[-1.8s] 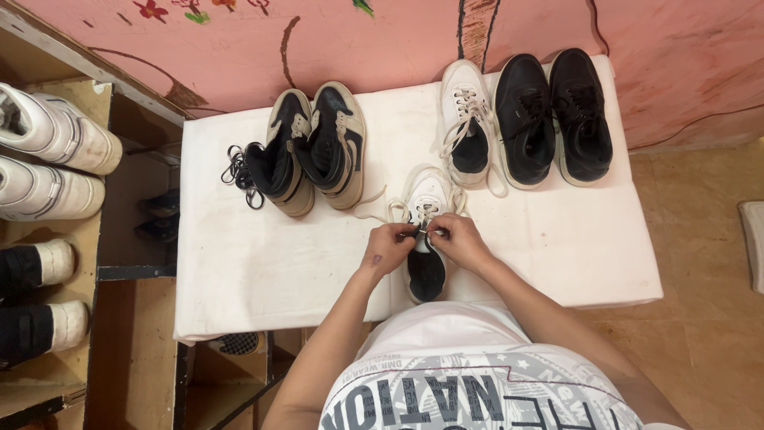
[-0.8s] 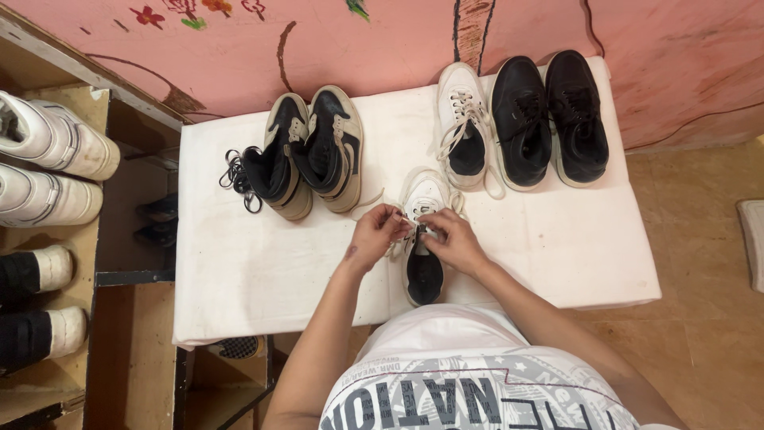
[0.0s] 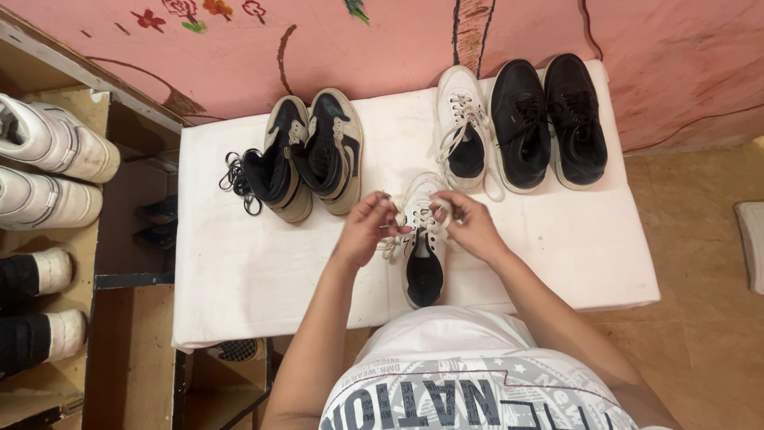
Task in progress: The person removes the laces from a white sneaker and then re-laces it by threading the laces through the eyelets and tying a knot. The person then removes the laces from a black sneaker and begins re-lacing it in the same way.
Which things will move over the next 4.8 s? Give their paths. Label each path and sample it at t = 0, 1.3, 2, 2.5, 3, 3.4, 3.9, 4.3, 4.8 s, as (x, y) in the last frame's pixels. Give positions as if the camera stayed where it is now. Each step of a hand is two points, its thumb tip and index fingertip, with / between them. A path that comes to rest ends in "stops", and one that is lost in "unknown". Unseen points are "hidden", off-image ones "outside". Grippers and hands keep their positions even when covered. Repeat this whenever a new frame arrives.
off-white shoelace: (414, 221) (395, 229) (390, 238) (391, 235) (400, 223) (408, 224) (414, 225) (411, 226) (421, 222)
left hand: (386, 200)/(391, 207) (377, 218)/(378, 219) (361, 270)/(361, 253) (385, 212)/(390, 215) (376, 180)/(380, 177) (374, 191)/(367, 173) (410, 213)/(414, 210) (400, 216)/(399, 217) (417, 226)/(418, 223)
right hand: (437, 214)/(431, 195) (435, 241)/(438, 229) (428, 253)/(437, 232) (424, 250)/(434, 229) (430, 224)/(424, 223) (444, 216)/(442, 213) (438, 226)/(436, 221) (436, 227)/(434, 221) (430, 230)/(435, 218)

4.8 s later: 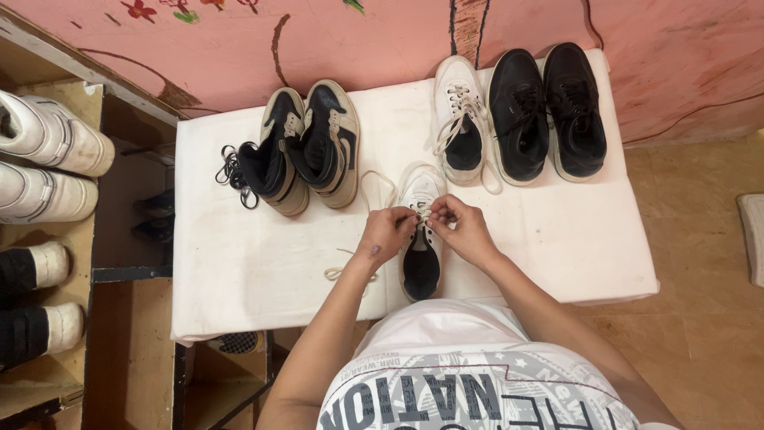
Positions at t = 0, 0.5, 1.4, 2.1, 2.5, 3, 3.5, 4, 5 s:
off-white shoelace: (418, 215) (417, 216) (414, 211) (423, 213) (426, 210) (437, 209) (420, 207) stops
left hand: (414, 219)/(415, 216) (418, 232)/(420, 226) (423, 233)/(423, 236) (423, 230)/(424, 225) (430, 201)/(437, 206) (437, 228)/(443, 231) (412, 197)/(417, 181) (413, 199)/(416, 205) (395, 231)/(394, 233)
right hand: (427, 222)/(432, 211) (433, 244)/(433, 232) (445, 239)/(437, 231) (453, 218)/(453, 220) (447, 217)/(438, 208) (469, 184)/(458, 185) (447, 200)/(439, 202) (436, 224)/(432, 212) (448, 216)/(447, 219)

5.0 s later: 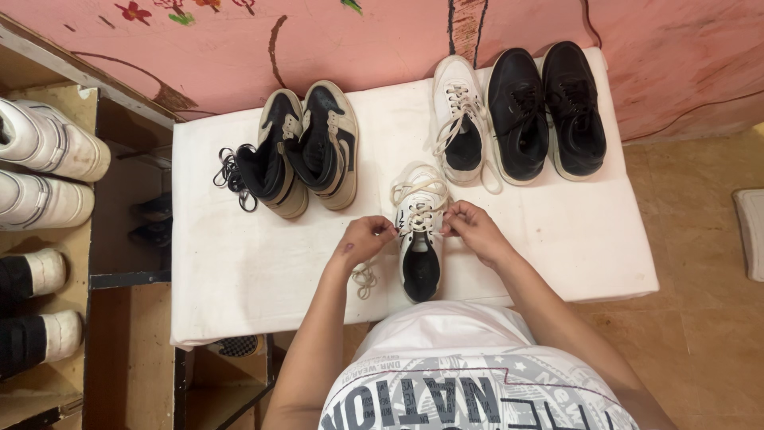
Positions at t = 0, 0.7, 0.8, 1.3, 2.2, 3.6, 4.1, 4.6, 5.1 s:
left hand: (394, 233)/(393, 234) (427, 236)/(429, 217) (424, 227)/(426, 225) (402, 219)/(411, 224) (393, 219)/(396, 219) (390, 223)/(393, 217) (387, 227)/(400, 218) (405, 234)/(402, 222) (410, 249)/(403, 236)
right hand: (447, 217)/(447, 220) (430, 233)/(427, 229) (431, 236)/(429, 230) (454, 217)/(457, 216) (452, 207)/(446, 184) (428, 222)/(422, 213) (418, 228)/(410, 205) (420, 231)/(415, 224) (420, 234)/(420, 231)

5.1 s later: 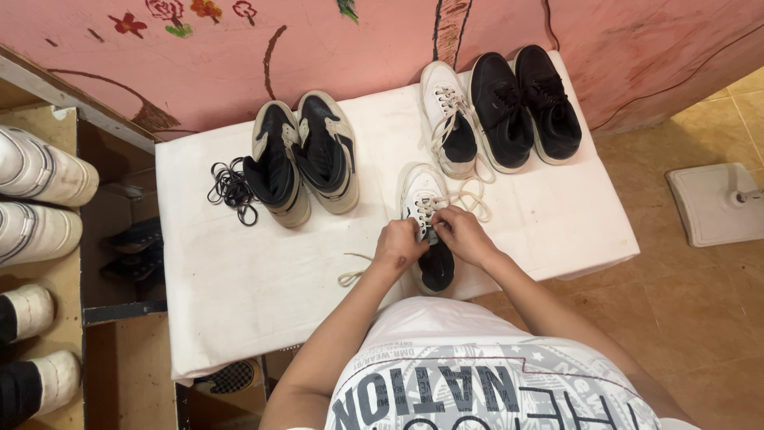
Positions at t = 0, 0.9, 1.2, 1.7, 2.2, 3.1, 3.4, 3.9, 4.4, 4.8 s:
off-white shoelace: (433, 211) (433, 208) (433, 207) (432, 206) (430, 207) (420, 216) (415, 217) (411, 219) (417, 214) (392, 230)
left hand: (426, 245)/(416, 233) (414, 239)/(413, 232) (413, 238)/(414, 232) (413, 238)/(414, 233) (413, 240)/(413, 234) (402, 218)/(407, 220) (385, 198)/(391, 196) (395, 206)/(404, 217) (412, 223)/(421, 219) (374, 205)/(380, 207)
right hand: (437, 228)/(435, 225) (426, 232)/(428, 229) (426, 233)/(429, 231) (427, 232)/(430, 228) (424, 233)/(427, 231) (425, 238)/(425, 227) (417, 241)/(417, 231) (425, 216)/(417, 208) (423, 202)/(416, 201) (443, 213)/(438, 204)

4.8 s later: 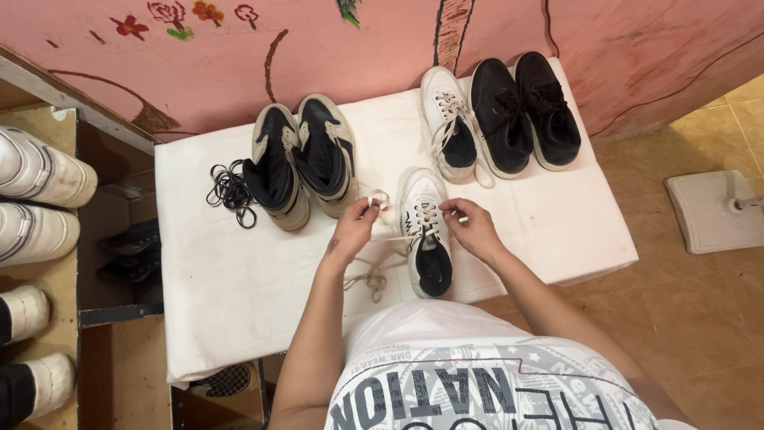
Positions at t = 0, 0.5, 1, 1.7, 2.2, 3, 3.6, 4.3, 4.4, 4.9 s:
off-white shoelace: (394, 233) (406, 229) (411, 226) (414, 213) (413, 211) (401, 213) (406, 215) (420, 214) stops
left hand: (376, 208)/(383, 210) (399, 235)/(396, 220) (410, 239)/(405, 233) (408, 208)/(415, 199) (409, 213)/(411, 210) (395, 199)/(393, 185) (397, 212)/(392, 196) (429, 222)/(431, 210) (425, 225)/(429, 219) (429, 234)/(427, 230)
right hand: (445, 216)/(441, 207) (433, 243)/(433, 223) (434, 244)/(432, 222) (438, 211)/(431, 211) (422, 226)/(421, 188) (423, 232)/(431, 179) (436, 216)/(431, 214) (436, 221)/(435, 215) (438, 220)/(437, 216) (437, 250)/(445, 236)

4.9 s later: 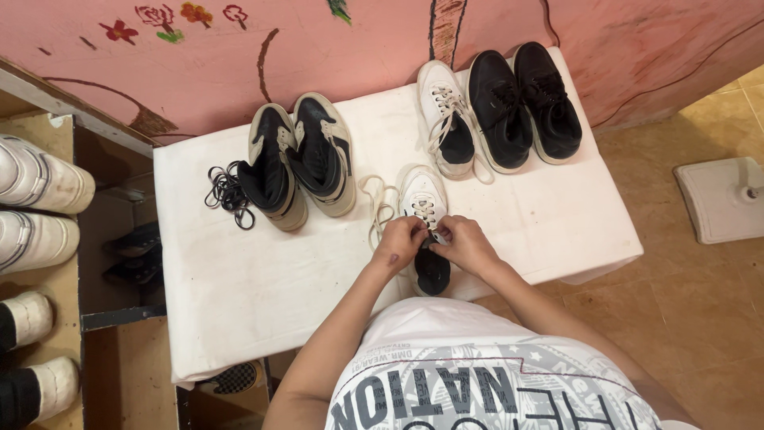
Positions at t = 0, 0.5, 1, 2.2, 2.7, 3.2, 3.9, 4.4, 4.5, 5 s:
off-white shoelace: (412, 213) (411, 210) (411, 210) (431, 207) (426, 212) (426, 222) stops
left hand: (425, 233)/(424, 228) (425, 231)/(427, 227) (432, 233)/(431, 234) (430, 195)/(437, 202) (406, 212)/(406, 208) (396, 237)/(403, 234) (411, 246)/(410, 246) (414, 241)/(414, 238) (416, 235)/(418, 235) (408, 234)/(408, 233)
right hand: (434, 249)/(441, 234) (444, 236)/(440, 233) (446, 233)/(440, 231) (452, 207)/(445, 200) (477, 174)/(465, 179) (448, 238)/(443, 228) (468, 181)/(469, 168) (444, 236)/(442, 231) (444, 234)/(441, 228) (458, 231)/(461, 228)

